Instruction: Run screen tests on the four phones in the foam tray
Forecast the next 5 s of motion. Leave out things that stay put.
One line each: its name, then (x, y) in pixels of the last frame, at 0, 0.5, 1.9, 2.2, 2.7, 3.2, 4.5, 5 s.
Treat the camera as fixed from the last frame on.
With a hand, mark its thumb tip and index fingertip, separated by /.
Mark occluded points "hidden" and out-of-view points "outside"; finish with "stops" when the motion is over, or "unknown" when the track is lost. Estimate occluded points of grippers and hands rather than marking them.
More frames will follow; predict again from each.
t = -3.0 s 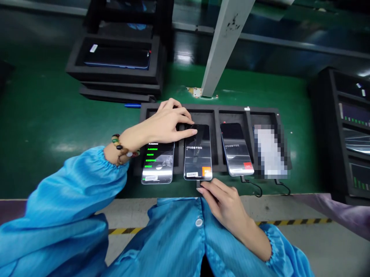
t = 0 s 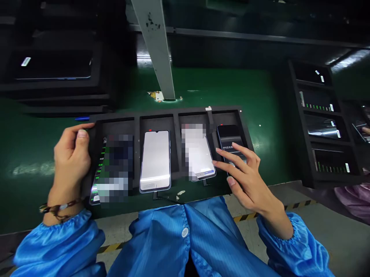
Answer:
short black adapter cable: (246, 182) (246, 182) (246, 182) (246, 182) (248, 184) (246, 185) (120, 219) (121, 218)
left hand: (85, 133)/(90, 126) (85, 135)/(89, 126) (149, 177)/(158, 158) (124, 177)/(135, 163) (152, 230)/(152, 233) (74, 160)/(84, 156) (86, 165)/(110, 160) (90, 168)/(104, 148)
right hand: (226, 178)/(211, 164) (217, 171)/(206, 160) (256, 144)/(247, 135) (257, 160)/(254, 156) (240, 184)/(249, 182) (239, 183)/(242, 180) (115, 229)/(124, 228) (114, 229)/(124, 225)

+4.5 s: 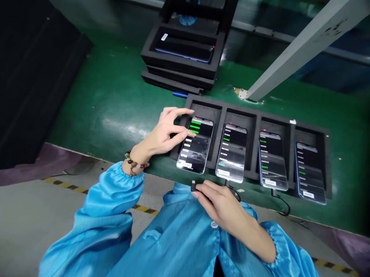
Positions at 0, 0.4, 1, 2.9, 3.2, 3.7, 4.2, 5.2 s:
short black adapter cable: (236, 192) (236, 192) (236, 192) (236, 192) (236, 192) (236, 191) (231, 189) outside
short black adapter cable: (284, 202) (284, 202) (284, 202) (284, 202) (274, 195) (272, 206) (244, 201) outside
left hand: (188, 132)/(195, 134) (190, 135)/(196, 122) (191, 141)/(197, 122) (191, 115)/(193, 108) (193, 115)/(196, 108) (233, 194)/(226, 187) (240, 177)/(230, 190) (189, 177)/(209, 166)
right hand: (195, 193)/(192, 195) (192, 193)/(191, 193) (191, 191)/(190, 188) outside/(364, 215) (271, 200)/(277, 194) (271, 205)/(267, 201) (247, 208)/(247, 217) outside/(365, 181)

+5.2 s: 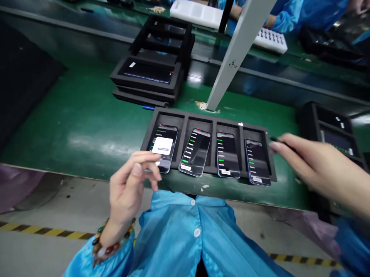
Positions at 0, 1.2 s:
short black adapter cable: (274, 140) (195, 110)
short black adapter cable: (276, 142) (206, 111)
left hand: (135, 167)/(156, 159) (147, 142)/(147, 131)

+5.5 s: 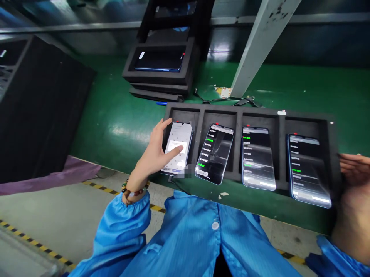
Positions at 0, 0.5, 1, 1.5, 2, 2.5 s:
short black adapter cable: (179, 187) (179, 187) (178, 187) (181, 189) (175, 194) hidden
left hand: (181, 147)/(171, 121) (142, 158)/(142, 166) (174, 178)/(179, 178) (175, 175)/(175, 178) (175, 173)/(174, 180) unknown

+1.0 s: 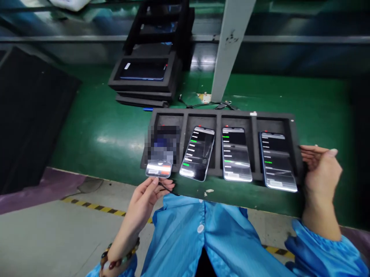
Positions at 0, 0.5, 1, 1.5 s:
right hand: (340, 151)/(303, 151) (342, 151)/(303, 153) (331, 151)/(300, 151) (331, 152)/(299, 150)

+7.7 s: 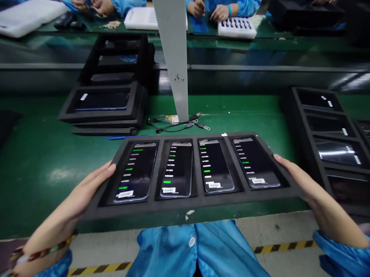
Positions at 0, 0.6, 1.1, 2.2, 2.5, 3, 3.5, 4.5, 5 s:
blue smartphone: (136, 172) (144, 168) stops
blue smartphone: (255, 162) (244, 164) stops
left hand: (117, 163)/(119, 164) (133, 185)/(136, 176) (137, 182)/(142, 172) (154, 190)/(162, 178) (130, 183)/(135, 174) (132, 194)/(139, 185) (165, 190)/(174, 174) (166, 184)/(173, 172) (165, 179)/(173, 167)

